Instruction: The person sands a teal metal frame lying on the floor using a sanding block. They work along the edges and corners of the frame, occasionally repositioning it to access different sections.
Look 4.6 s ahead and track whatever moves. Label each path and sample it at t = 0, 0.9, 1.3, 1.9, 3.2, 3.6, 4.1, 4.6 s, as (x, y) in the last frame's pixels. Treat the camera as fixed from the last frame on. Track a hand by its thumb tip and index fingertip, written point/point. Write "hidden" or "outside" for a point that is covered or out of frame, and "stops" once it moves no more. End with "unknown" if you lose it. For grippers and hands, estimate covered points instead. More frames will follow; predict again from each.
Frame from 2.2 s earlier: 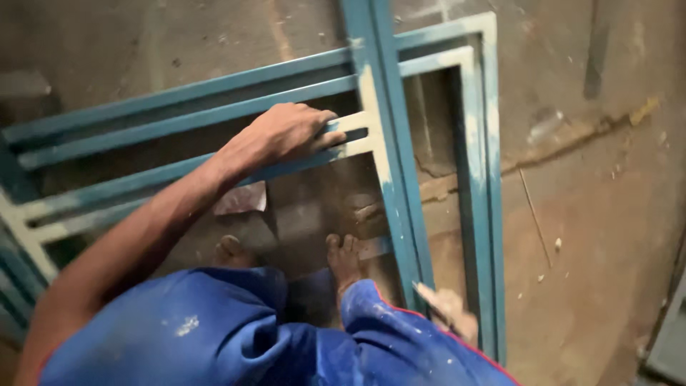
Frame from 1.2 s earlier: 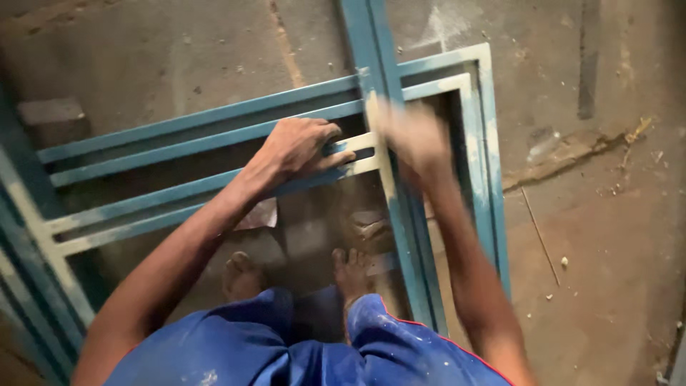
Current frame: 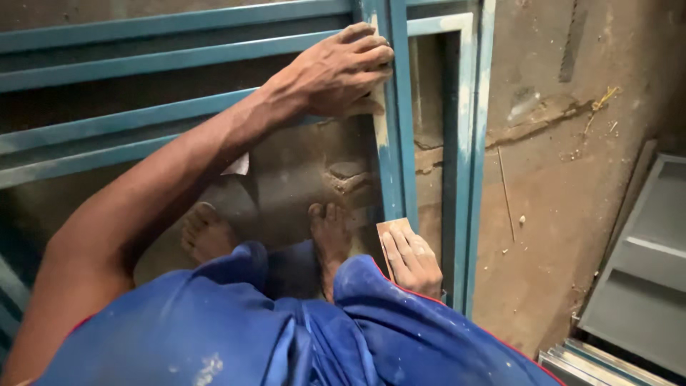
orange-brown sandpaper piece: (392, 236) (390, 208) (372, 159) (377, 162) (355, 172) (357, 135) (342, 151) (246, 166)
left hand: (379, 112)/(387, 72) (356, 216)/(354, 222) (296, 159)/(299, 171) (278, 168)/(281, 183) (231, 142)/(235, 150) (240, 72)/(229, 21) (242, 80)/(228, 40) (242, 86)/(237, 58)
right hand: (395, 241)/(389, 224) (397, 229)/(390, 213) (380, 176)/(367, 147) (391, 185)/(372, 161) (349, 164)/(343, 142) (316, 140)/(322, 118) (295, 125)/(300, 110) (284, 194)/(283, 188)

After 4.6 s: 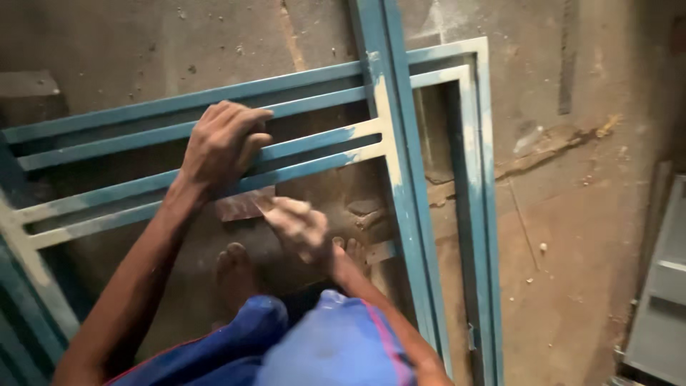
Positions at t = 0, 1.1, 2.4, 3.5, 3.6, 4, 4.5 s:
orange-brown sandpaper piece: (272, 207) (292, 139) (375, 135) (339, 173) (302, 187) (314, 164) (382, 153)
left hand: (270, 138)/(266, 116) (301, 156)/(295, 148) (373, 145)/(366, 140) (313, 165)/(328, 162) (298, 171)/(313, 167) (315, 167)/(331, 157) (353, 162)/(358, 158)
right hand: (306, 231)/(305, 226) (405, 209)/(411, 205) (402, 205)/(408, 200) stops

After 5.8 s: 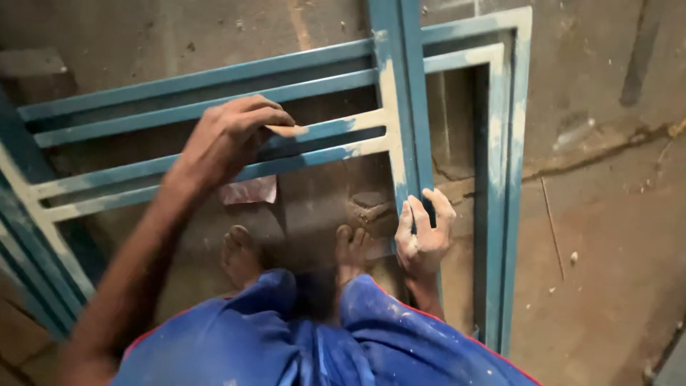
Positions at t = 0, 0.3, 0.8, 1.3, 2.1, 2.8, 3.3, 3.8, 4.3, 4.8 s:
orange-brown sandpaper piece: (282, 131) (382, 101) (390, 131) (330, 100) outside outside outside (349, 4) (403, 61) outside
left hand: (268, 134)/(288, 124) (370, 104)/(385, 107) (368, 112)/(377, 109) (327, 108)/(338, 102) outside outside outside outside outside (396, 57)/(409, 48)

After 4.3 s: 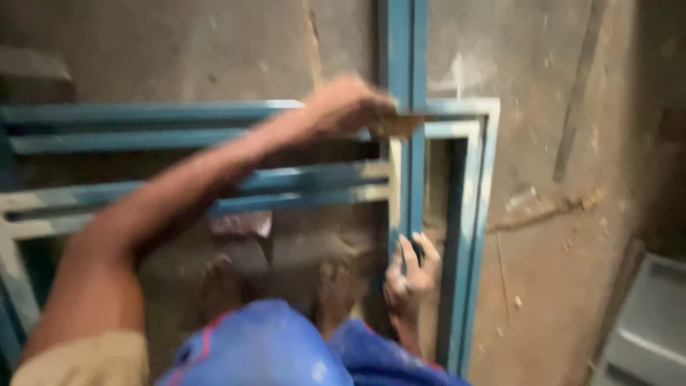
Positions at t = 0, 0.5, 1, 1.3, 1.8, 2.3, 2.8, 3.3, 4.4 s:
orange-brown sandpaper piece: (399, 124) (387, 38) (380, 136) (381, 137) (386, 130) (387, 135) (393, 69) (414, 133) hidden
left hand: (370, 65)/(388, 59) (390, 118)/(401, 114) (372, 135)/(376, 134) (380, 138)/(389, 136) (380, 118)/(380, 116) (378, 127)/(379, 125) (387, 98)/(394, 93) (403, 122)/(406, 113) (344, 46)/(338, 41)

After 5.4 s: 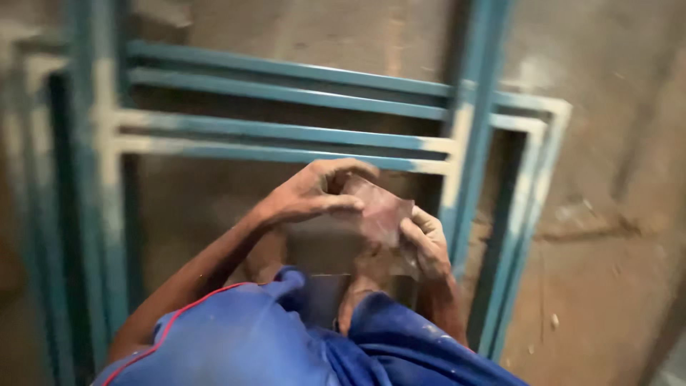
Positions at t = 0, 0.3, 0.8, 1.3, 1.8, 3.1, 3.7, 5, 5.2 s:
worn pink-white sandpaper sheet: (377, 211) (426, 270) (450, 240) (475, 84) (488, 56) (471, 85) (467, 104) (458, 155) (457, 147)
left hand: (360, 215)/(372, 179) (423, 249)/(433, 230) (362, 181)/(375, 119) (364, 177)/(375, 135) (379, 164)/(385, 119) (355, 158)/(347, 139) stops
right hand: (398, 218)/(386, 207) (433, 255)/(422, 236) (397, 255)/(445, 204) (434, 113)/(457, 111) (439, 66)/(488, 13) (421, 92)/(467, 48) (428, 121)/(465, 78) (433, 165)/(450, 134) (434, 157)/(451, 125)

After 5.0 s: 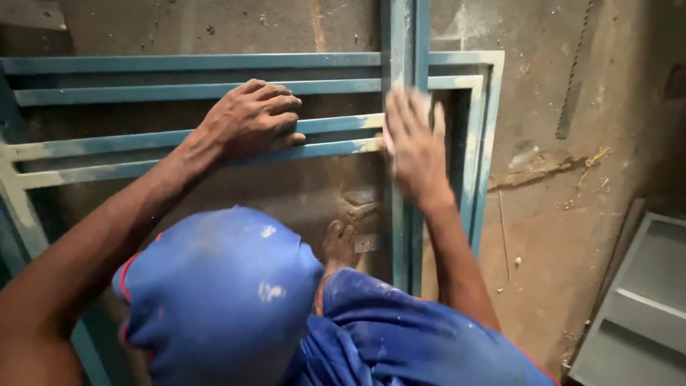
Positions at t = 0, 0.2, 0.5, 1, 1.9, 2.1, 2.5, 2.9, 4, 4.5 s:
worn pink-white sandpaper sheet: (401, 120) (399, 112) (407, 157) (410, 196) (329, 149) (377, 145) (337, 152) (389, 121) (397, 146) (389, 140)
left hand: (302, 142)/(290, 121) (302, 141)/(288, 120) (304, 139)/(287, 121) (302, 143)/(285, 126) (302, 124)/(286, 111) (301, 125)/(288, 108) (293, 128)/(287, 104) (290, 130)/(285, 106) (292, 126)/(287, 104) (293, 122)/(287, 101)
right hand: (379, 134)/(391, 98) (379, 125)/(391, 88) (373, 161)/(393, 113) (378, 211)/(398, 166) (304, 161)/(331, 123) (339, 145)/(375, 122) (316, 155)/(345, 121) (343, 129)/(383, 104) (347, 150)/(384, 125) (359, 156)/(383, 127)

